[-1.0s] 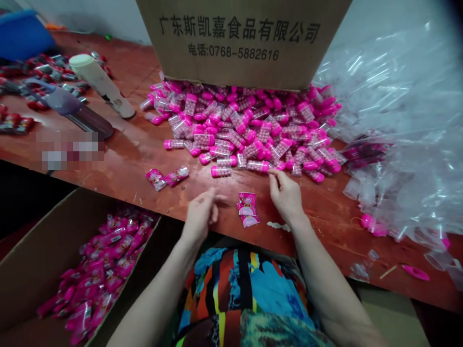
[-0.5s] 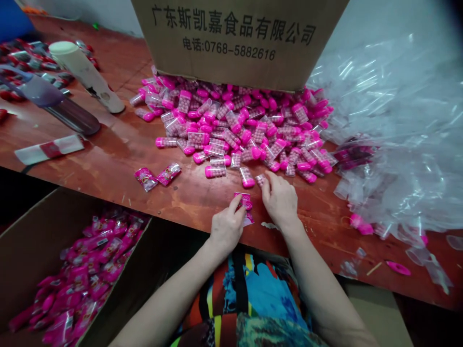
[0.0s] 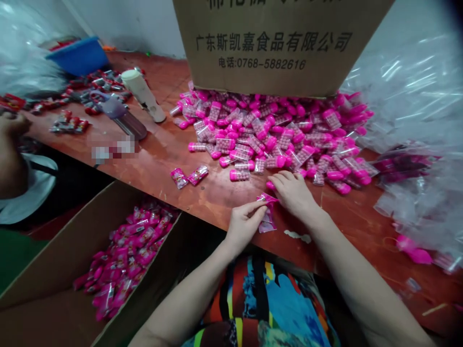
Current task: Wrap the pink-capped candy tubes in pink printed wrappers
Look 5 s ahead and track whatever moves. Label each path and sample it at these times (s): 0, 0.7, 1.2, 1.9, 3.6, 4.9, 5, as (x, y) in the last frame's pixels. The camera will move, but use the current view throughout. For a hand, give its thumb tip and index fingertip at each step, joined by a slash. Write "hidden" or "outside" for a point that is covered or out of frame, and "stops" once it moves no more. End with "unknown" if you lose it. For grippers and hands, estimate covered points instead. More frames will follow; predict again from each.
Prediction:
pink-capped candy tube: (275, 184) (301, 195) (297, 199) (281, 212) (278, 210) (205, 182) (205, 182)
pink printed wrapper: (266, 200) (275, 196) (273, 201) (266, 198) (270, 201) hidden hidden
pink-capped candy tube: hidden hidden hidden (302, 206) (302, 206) (299, 222) (300, 217)
left hand: (265, 207)/(268, 204) (279, 202)/(273, 206) (280, 206)/(273, 219) (263, 191)/(260, 206) (281, 208)/(275, 227) (266, 217)/(273, 211) (268, 215)/(274, 207)
right hand: (273, 187)/(268, 182) (281, 198)/(287, 191) (280, 205)/(284, 192) (277, 216)/(287, 202) (279, 220)/(283, 200) (307, 224)/(302, 223) (298, 217)/(301, 215)

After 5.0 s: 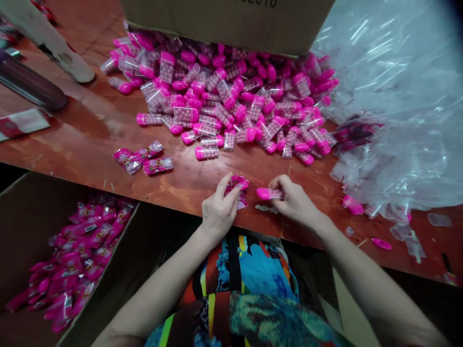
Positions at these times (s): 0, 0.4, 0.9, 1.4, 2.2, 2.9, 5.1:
pink-capped candy tube: (269, 194) (271, 181) (266, 181) (262, 185) (257, 195) (253, 195) (253, 183)
pink printed wrapper: (237, 185) (243, 186) (241, 181) (238, 180) (237, 185) (237, 186) (238, 164)
left hand: (238, 195)/(245, 186) (246, 194)/(243, 182) (249, 188)/(241, 198) (246, 185)/(240, 197) (234, 178)/(230, 193) (234, 178)/(231, 192) (254, 171)/(250, 187)
right hand: (267, 194)/(270, 191) (253, 184)/(255, 181) (251, 186)/(252, 178) (250, 187)/(250, 176) (253, 201)/(251, 206) (249, 200)/(246, 200) (252, 194)/(256, 174)

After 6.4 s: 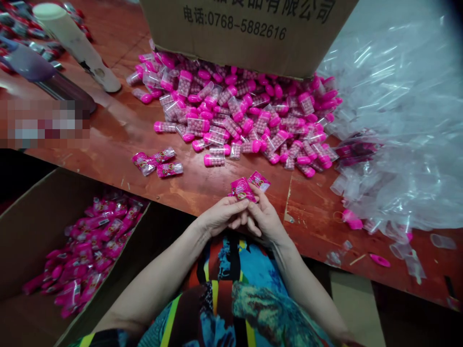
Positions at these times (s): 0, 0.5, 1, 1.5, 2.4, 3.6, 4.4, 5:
pink-capped candy tube: (245, 194) (177, 172) stops
pink-capped candy tube: (214, 160) (214, 160) (214, 160) (213, 161) (246, 187) (250, 202) (255, 203) (253, 204)
pink printed wrapper: (259, 181) (256, 180) (226, 179) (192, 178) (228, 182) (238, 185) (243, 184) (243, 184)
left hand: (251, 202)/(249, 217) (236, 185)/(239, 196) (231, 174)/(227, 186) (199, 169)/(193, 183) (235, 168)/(228, 183) (255, 189)/(256, 197) (257, 190)/(257, 202) (256, 194)/(254, 206)
right hand: (247, 203)/(247, 185) (261, 182)/(262, 185) (233, 178)/(238, 174) (213, 165)/(212, 161) (248, 188)/(243, 188) (254, 201)/(256, 183) (258, 201)/(256, 185) (260, 200)/(258, 187)

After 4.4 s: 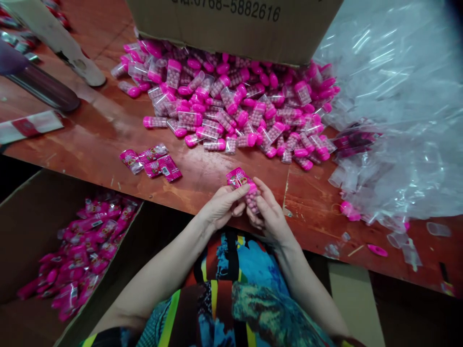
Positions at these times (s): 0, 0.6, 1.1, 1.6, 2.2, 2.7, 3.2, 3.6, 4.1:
pink-capped candy tube: (252, 199) (250, 199) (246, 190) (242, 191) (239, 191) (237, 188) (180, 155) stops
pink-capped candy tube: (214, 145) (214, 145) (214, 145) (214, 145) (214, 145) (214, 145) (212, 147) (218, 159) (251, 165)
pink printed wrapper: hidden hidden hidden hidden hidden hidden (234, 199) (236, 200) (235, 184)
left hand: (253, 185)/(253, 197) (252, 189)/(250, 202) (246, 179)/(244, 198) (242, 182)/(243, 195) (241, 180)/(239, 194) (242, 193)/(245, 206) (232, 193)/(237, 189) (233, 201)/(237, 199) (232, 190)/(234, 187)
right hand: (255, 196)/(252, 179) (257, 195)/(255, 182) (253, 197)/(250, 184) (246, 198)/(249, 183) (242, 202)/(247, 183) (238, 195)/(238, 183) (222, 149)/(216, 146) (219, 163)/(215, 156) (242, 169)/(244, 158)

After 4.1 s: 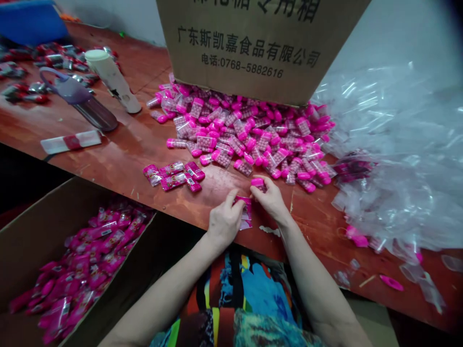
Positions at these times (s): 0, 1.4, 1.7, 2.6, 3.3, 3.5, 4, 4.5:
pink-capped candy tube: (258, 184) (277, 201) (270, 203) (261, 209) (258, 218) (258, 211) (254, 207) (254, 209)
pink printed wrapper: (244, 200) (247, 196) (251, 201) (246, 197) (247, 196) (252, 194) (245, 191) (248, 195)
left hand: (241, 206)/(243, 203) (253, 197)/(247, 208) (258, 203)/(250, 214) (249, 191)/(244, 207) (258, 205)/(253, 216) (259, 204)/(257, 217) (252, 199)/(250, 212) (254, 205)/(255, 219)
right hand: (250, 187)/(252, 177) (261, 201)/(267, 191) (255, 205)/(259, 195) (256, 210)/(259, 200) (261, 217)/(257, 200) (254, 221)/(257, 199) (250, 215)/(255, 203) (250, 217)/(253, 200)

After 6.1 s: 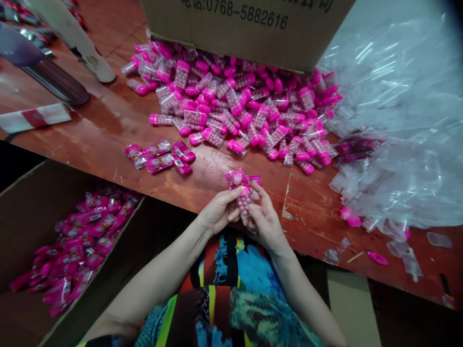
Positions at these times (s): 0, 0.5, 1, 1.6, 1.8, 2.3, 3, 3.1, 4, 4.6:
pink-capped candy tube: (244, 202) (243, 193) (242, 192) (185, 164) stops
pink printed wrapper: (236, 179) (242, 185) (242, 189) hidden hidden hidden hidden hidden hidden hidden
pink printed wrapper: (255, 181) (255, 181) (255, 181) (253, 184) (244, 181) (233, 175) (228, 175) (231, 178) (236, 179) (233, 180)
pink-capped candy tube: hidden hidden hidden hidden hidden hidden (253, 170) (256, 178) (254, 188) (253, 194)
left hand: (244, 188)/(252, 201) (253, 195)/(250, 211) (251, 197)/(248, 212) (216, 172)/(223, 184) (252, 187)/(249, 187) (235, 170)/(229, 187) (233, 171)/(227, 184) (235, 172)/(228, 186) (238, 175)/(237, 189) (237, 175)/(235, 190)
right hand: (248, 204)/(250, 183) (250, 201)/(252, 183) (244, 203)/(247, 185) (259, 181)/(257, 184) (254, 185)/(252, 187) (247, 165)/(241, 159) (244, 172)/(251, 169) (250, 178)/(255, 175) (259, 190)/(253, 181) (246, 196)/(253, 180)

